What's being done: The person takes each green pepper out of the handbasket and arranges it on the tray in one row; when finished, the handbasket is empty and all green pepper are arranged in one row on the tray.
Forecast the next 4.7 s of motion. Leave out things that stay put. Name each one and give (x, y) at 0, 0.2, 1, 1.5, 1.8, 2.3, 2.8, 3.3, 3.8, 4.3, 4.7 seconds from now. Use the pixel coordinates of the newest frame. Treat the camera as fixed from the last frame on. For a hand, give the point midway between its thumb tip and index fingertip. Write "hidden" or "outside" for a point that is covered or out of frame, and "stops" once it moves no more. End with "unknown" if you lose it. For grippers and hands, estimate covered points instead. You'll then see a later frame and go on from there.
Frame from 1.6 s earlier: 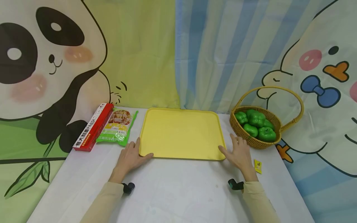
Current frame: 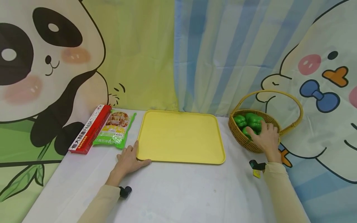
green bell pepper: (255, 121) (255, 121) (255, 121) (254, 120) (254, 120) (258, 120) (257, 119) (248, 117) (237, 118) (225, 122) (216, 124)
right hand: (255, 124) (257, 122) (257, 115) (254, 116) (256, 117) (260, 115) (259, 116) (251, 117) (241, 117) (226, 119) (217, 122)

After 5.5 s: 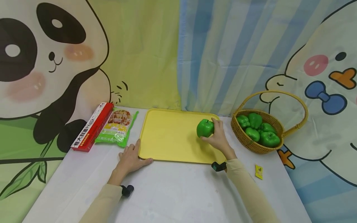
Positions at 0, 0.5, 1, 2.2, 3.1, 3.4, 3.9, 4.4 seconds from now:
green bell pepper: (205, 129) (197, 132) (189, 133) (168, 129) (156, 129) (151, 128) (147, 127) (147, 128)
right hand: (205, 128) (196, 133) (189, 133) (167, 130) (156, 129) (151, 128) (147, 127) (151, 127)

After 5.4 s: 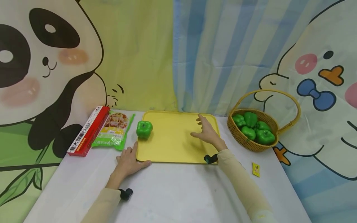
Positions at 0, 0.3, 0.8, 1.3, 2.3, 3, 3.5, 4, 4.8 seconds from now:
green bell pepper: (239, 120) (239, 120) (239, 120) (239, 120) (239, 119) (239, 120) (240, 119) (243, 117) (232, 117)
right hand: (193, 123) (209, 121) (229, 118) (239, 114) (237, 115) (238, 117) (243, 116) (247, 114) (236, 117)

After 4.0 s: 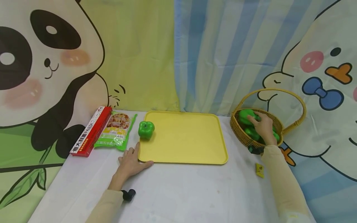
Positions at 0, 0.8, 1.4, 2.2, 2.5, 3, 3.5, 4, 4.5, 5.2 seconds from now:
green bell pepper: (247, 116) (235, 117) (223, 117) (215, 116) (214, 116) (213, 118) (212, 120) (200, 123) (187, 126) (172, 129)
right hand: (251, 114) (239, 117) (228, 117) (220, 117) (218, 116) (216, 118) (212, 117) (200, 121) (185, 125) (170, 129)

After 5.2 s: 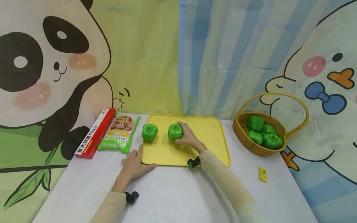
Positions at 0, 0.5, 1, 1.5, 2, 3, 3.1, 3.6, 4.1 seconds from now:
green bell pepper: (175, 132) (168, 134) (164, 133) stops
right hand: (173, 132) (166, 134) (162, 132) (163, 132) (176, 130) (228, 124) (236, 123) (261, 127) (272, 131)

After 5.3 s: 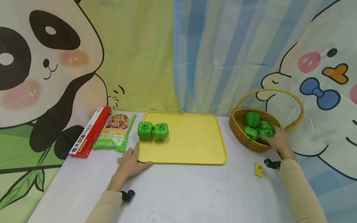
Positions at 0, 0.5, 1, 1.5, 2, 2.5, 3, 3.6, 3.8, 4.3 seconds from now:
green bell pepper: (266, 136) (266, 136) (267, 130) (260, 124) (240, 124) (220, 128) (198, 132) (179, 133) (177, 132) (176, 132)
right hand: (267, 131) (265, 133) (267, 127) (259, 120) (239, 120) (218, 124) (195, 128) (176, 129) (174, 129) (173, 128)

